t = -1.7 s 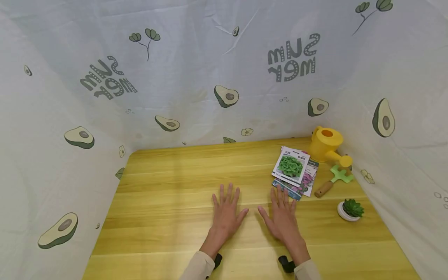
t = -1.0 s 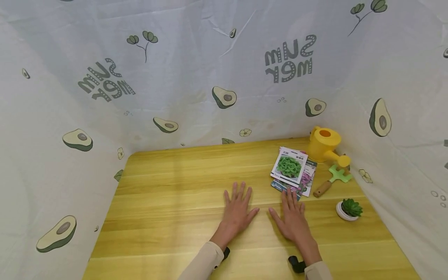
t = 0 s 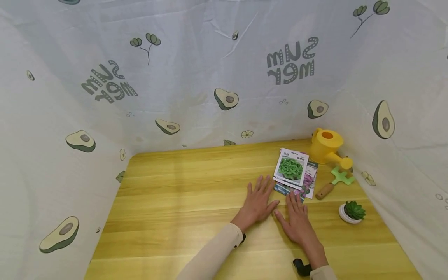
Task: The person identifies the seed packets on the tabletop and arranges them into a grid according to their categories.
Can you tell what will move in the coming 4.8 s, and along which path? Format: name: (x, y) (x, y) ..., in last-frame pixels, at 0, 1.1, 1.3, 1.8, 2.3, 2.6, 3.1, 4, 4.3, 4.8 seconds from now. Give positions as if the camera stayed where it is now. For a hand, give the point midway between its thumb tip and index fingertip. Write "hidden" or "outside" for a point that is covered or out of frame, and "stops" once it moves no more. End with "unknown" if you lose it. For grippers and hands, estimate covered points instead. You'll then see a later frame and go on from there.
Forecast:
green herb seed packet: (290, 168) (284, 168) (280, 169) (272, 170) (267, 173) (264, 176) (258, 179) (251, 188) (244, 192) (236, 198)
left hand: (285, 191) (288, 193) (285, 194) (278, 196) (275, 197) (275, 197) (272, 198) (267, 199) (262, 202) (253, 205)
right hand: (291, 204) (291, 205) (291, 206) (291, 206) (291, 205) (291, 204) (291, 198) (294, 188) stops

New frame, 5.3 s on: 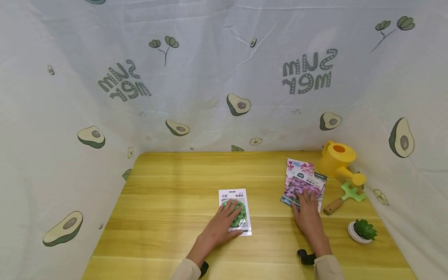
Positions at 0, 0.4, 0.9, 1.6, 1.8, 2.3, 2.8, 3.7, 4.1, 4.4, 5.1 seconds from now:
green herb seed packet: (234, 212) (230, 215) (228, 218) stops
purple flower seed packet: (303, 191) (303, 191) (303, 192) (301, 193) (299, 193) (297, 193) (296, 194) (291, 191) (286, 195) (286, 195) (296, 195)
pink blossom seed packet: (300, 167) (300, 167) (300, 167) (299, 169) (297, 169) (295, 169) (297, 170) (291, 170) (287, 171) (287, 171) (304, 174)
white flower seed packet with green header: (320, 177) (320, 177) (320, 177) (319, 180) (317, 181) (316, 182) (317, 185) (311, 188) (307, 187) (308, 185) (321, 192)
left hand: (250, 220) (246, 224) (243, 227) unknown
right hand: (304, 200) (304, 200) (303, 200) (302, 202) (300, 203) (300, 205) (301, 207) (299, 206) (294, 203) (294, 197) (304, 197)

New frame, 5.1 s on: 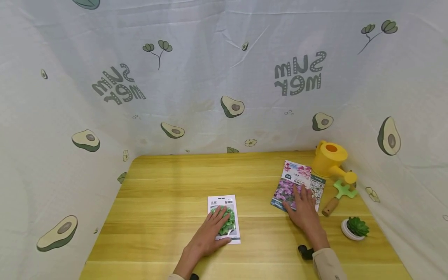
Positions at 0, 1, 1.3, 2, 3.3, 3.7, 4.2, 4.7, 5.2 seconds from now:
purple flower seed packet: (290, 194) (280, 195) (278, 197) (272, 200) (264, 208) (261, 210) (259, 213) (259, 217) (259, 219)
pink blossom seed packet: (297, 173) (292, 181) stops
right hand: (299, 196) (288, 199) (284, 201) (279, 204) (271, 212) (268, 215) (266, 218) (265, 221) (265, 224)

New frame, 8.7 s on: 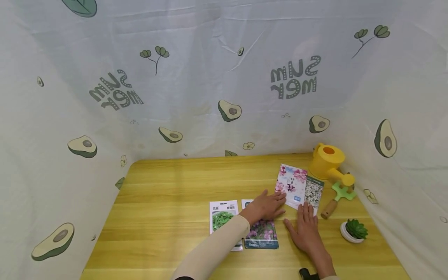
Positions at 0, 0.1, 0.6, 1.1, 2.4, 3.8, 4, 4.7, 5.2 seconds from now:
pink blossom seed packet: (290, 185) (291, 185) (291, 185) (288, 183) (271, 178) (255, 176) (253, 176) (243, 176) (236, 177)
left hand: (296, 206) (296, 206) (295, 205) (291, 205) (277, 199) (261, 199) (258, 200) (248, 198) (242, 198)

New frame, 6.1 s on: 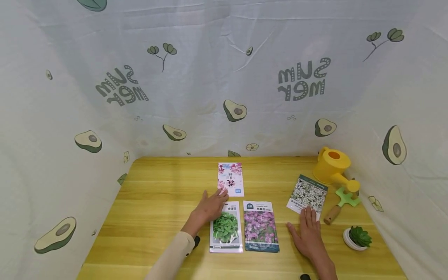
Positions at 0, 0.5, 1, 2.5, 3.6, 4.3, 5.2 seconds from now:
white flower seed packet with green header: (307, 197) (307, 197) (307, 197) (298, 190) (284, 183) (275, 181) (264, 180)
right hand: (305, 218) (306, 217) (306, 218) (299, 211) (286, 203) (280, 200) (269, 199)

